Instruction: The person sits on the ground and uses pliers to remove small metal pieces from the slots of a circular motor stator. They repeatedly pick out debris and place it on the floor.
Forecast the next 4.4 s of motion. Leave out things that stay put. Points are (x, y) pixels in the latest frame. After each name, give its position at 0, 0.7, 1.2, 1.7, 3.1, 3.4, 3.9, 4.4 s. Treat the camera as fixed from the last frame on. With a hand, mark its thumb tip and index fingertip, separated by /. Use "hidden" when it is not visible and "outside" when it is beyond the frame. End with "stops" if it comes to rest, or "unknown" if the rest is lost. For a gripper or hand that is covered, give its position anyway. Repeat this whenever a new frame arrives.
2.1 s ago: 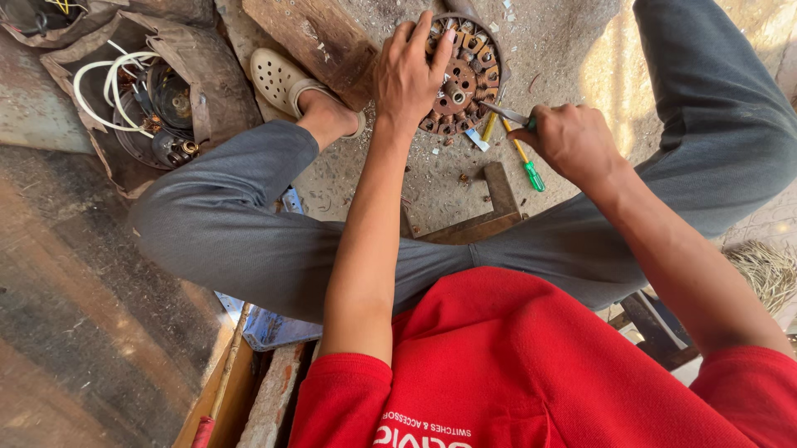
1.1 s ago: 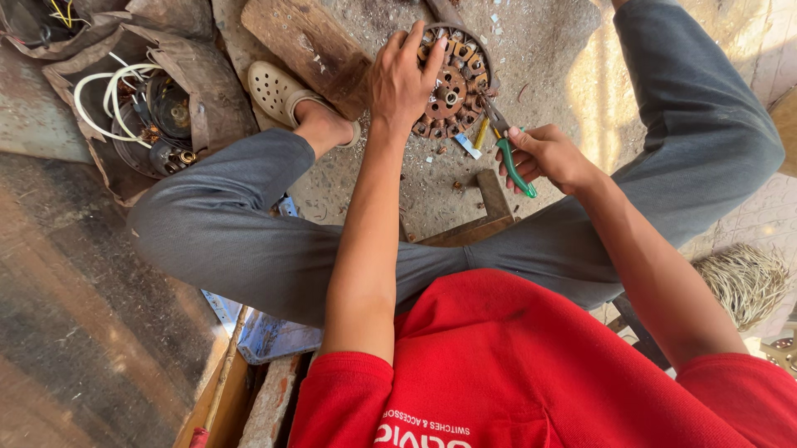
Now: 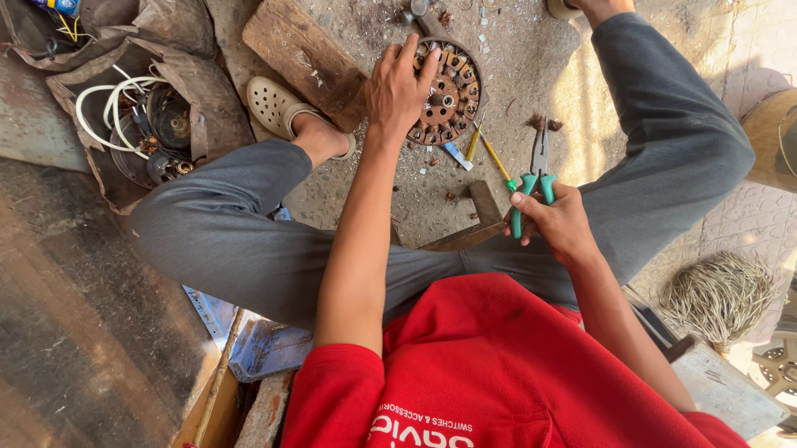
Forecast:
green-handled pliers: (537, 177) (488, 213) (475, 216) (484, 205) (489, 147) (492, 150) (485, 150) (474, 142)
small clump of copper winding: (543, 123) (473, 172) (376, 139) hidden hidden hidden hidden hidden
left hand: (434, 52)/(412, 31) (470, 181)/(465, 161) (387, 123)/(386, 131) outside (438, 56)/(413, 34) (437, 60)/(413, 36) stops
right hand: (514, 196)/(515, 196) (490, 240)/(476, 240) (477, 235)/(480, 232) (485, 222)/(485, 224) (502, 137)/(504, 138) (492, 161)/(497, 158) (488, 161)/(492, 146) (474, 153)/(483, 148)

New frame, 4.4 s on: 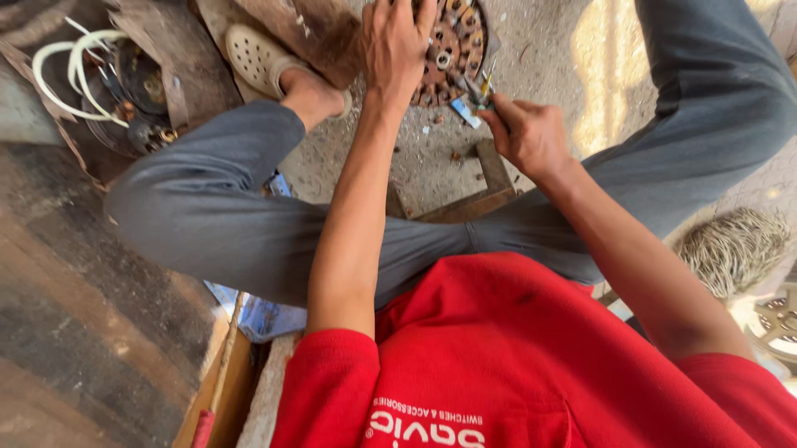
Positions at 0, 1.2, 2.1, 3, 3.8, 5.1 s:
green-handled pliers: (483, 101) (511, 83) (483, 118) (499, 121) (515, 121) outside
right hand: (483, 114)/(493, 108) (503, 102)/(523, 62) (492, 116)/(473, 138) (513, 147)/(513, 102) (508, 137)/(498, 145) outside

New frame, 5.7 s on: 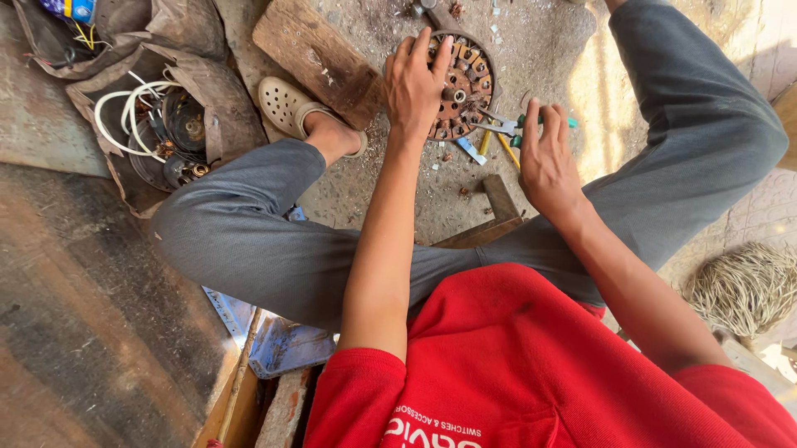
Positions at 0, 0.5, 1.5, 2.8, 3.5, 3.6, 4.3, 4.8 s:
green-handled pliers: (516, 128) (498, 128) (514, 174) (514, 132) (529, 117) (526, 118) (515, 120) (507, 122)
left hand: (448, 42)/(424, 26) (448, 43)/(425, 29) (520, 126)/(527, 108) (428, 41)/(406, 30) (438, 46)/(411, 38) (437, 45)/(411, 39) (436, 51)/(416, 50) (437, 52)/(420, 52)
right hand: (537, 151)/(540, 100) (498, 140)/(500, 135) (510, 202)/(498, 184) (526, 158)/(516, 126) (525, 128)/(528, 118) (523, 128)/(526, 117) (511, 135)/(516, 126) (511, 139)/(520, 136)

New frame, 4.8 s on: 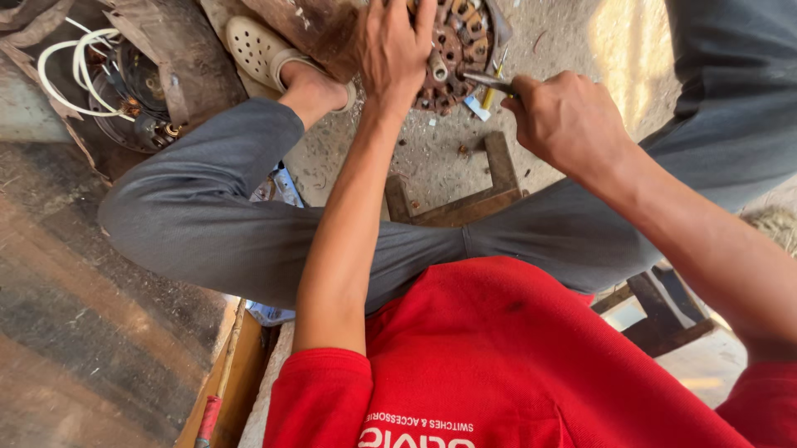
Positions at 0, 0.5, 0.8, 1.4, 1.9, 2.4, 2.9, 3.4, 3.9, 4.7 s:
green-handled pliers: (508, 86) (512, 94) (515, 92) (490, 81) (504, 83) (509, 76) (507, 90) (534, 134) (510, 176) (502, 172)
circular slotted motor stator: (441, 55) (442, 46) (448, 46) (439, 42) (447, 36) (448, 35) (452, 35) (450, 36) (434, 44) (434, 44)
small clump of copper winding: hidden hidden hidden hidden hidden hidden (474, 57) (529, 80) hidden hidden
left hand: outside outside outside outside outside outside outside outside (506, 158)/(517, 115) outside
right hand: (511, 107)/(522, 103) (511, 108)/(511, 89) (509, 96)/(513, 73) (493, 97)/(504, 89) (496, 128)/(505, 86) (513, 89)/(529, 72) (521, 148)/(507, 110) (540, 207)/(500, 171) (512, 219)/(486, 191) (515, 219)/(504, 160)

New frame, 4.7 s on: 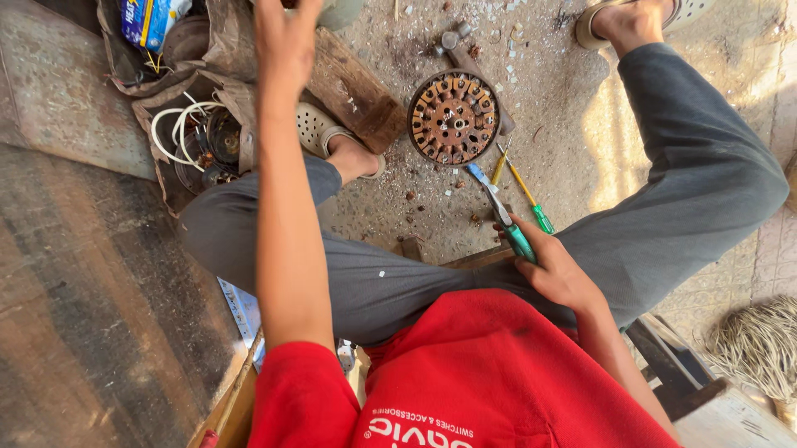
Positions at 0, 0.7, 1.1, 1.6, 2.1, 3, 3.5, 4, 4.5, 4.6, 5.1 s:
green-handled pliers: (508, 224) (521, 165) (517, 164) (511, 168) (512, 163) (506, 169) (539, 206) (523, 226) (517, 231) (526, 217) outside
small clump of copper winding: hidden hidden hidden hidden hidden (485, 145) (539, 158) (497, 187) hidden hidden hidden
left hand: outside (444, 81)/(424, 75) (455, 80)/(431, 71) (471, 82)/(449, 61) (478, 85)/(458, 64) (481, 85)/(462, 64) (479, 75)/(460, 53) (501, 204)/(515, 170) (332, 20)/outside (368, 46)/(344, 15) (414, 105)/(400, 89)
right hand: (520, 266)/(509, 214) (533, 198)/(521, 150) (530, 192)/(517, 149) (509, 178)/(515, 179) (510, 174)/(516, 166) (512, 199)/(494, 188) (525, 247)/(514, 226) (525, 264)/(495, 242) (520, 259)/(496, 231) (520, 239)/(505, 218) (731, 412)/outside

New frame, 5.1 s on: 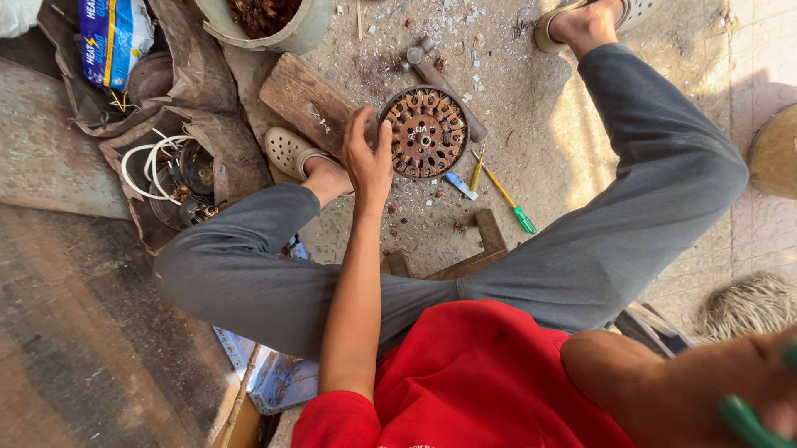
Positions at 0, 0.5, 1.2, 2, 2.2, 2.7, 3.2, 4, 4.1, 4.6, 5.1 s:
green-handled pliers: (753, 417) (725, 342) (705, 289) (518, 202) (481, 192) (480, 173) (479, 164) (479, 169) (474, 170) (481, 167) (470, 175)
left hand: (384, 122)/(369, 108) (379, 120)/(366, 107) (394, 121)/(380, 114) (417, 111)/(390, 90) (419, 110)/(391, 89) (423, 110)/(394, 88) stops
right hand: (692, 419)/(789, 376) outside/(763, 365) (647, 286)/(704, 247) (515, 223)/(505, 206) (485, 207)/(488, 193) (479, 181)/(488, 176) (477, 174)/(484, 167) (478, 180)/(481, 163) (478, 180)/(481, 168) (480, 187)/(474, 152) (462, 201)/(468, 201)

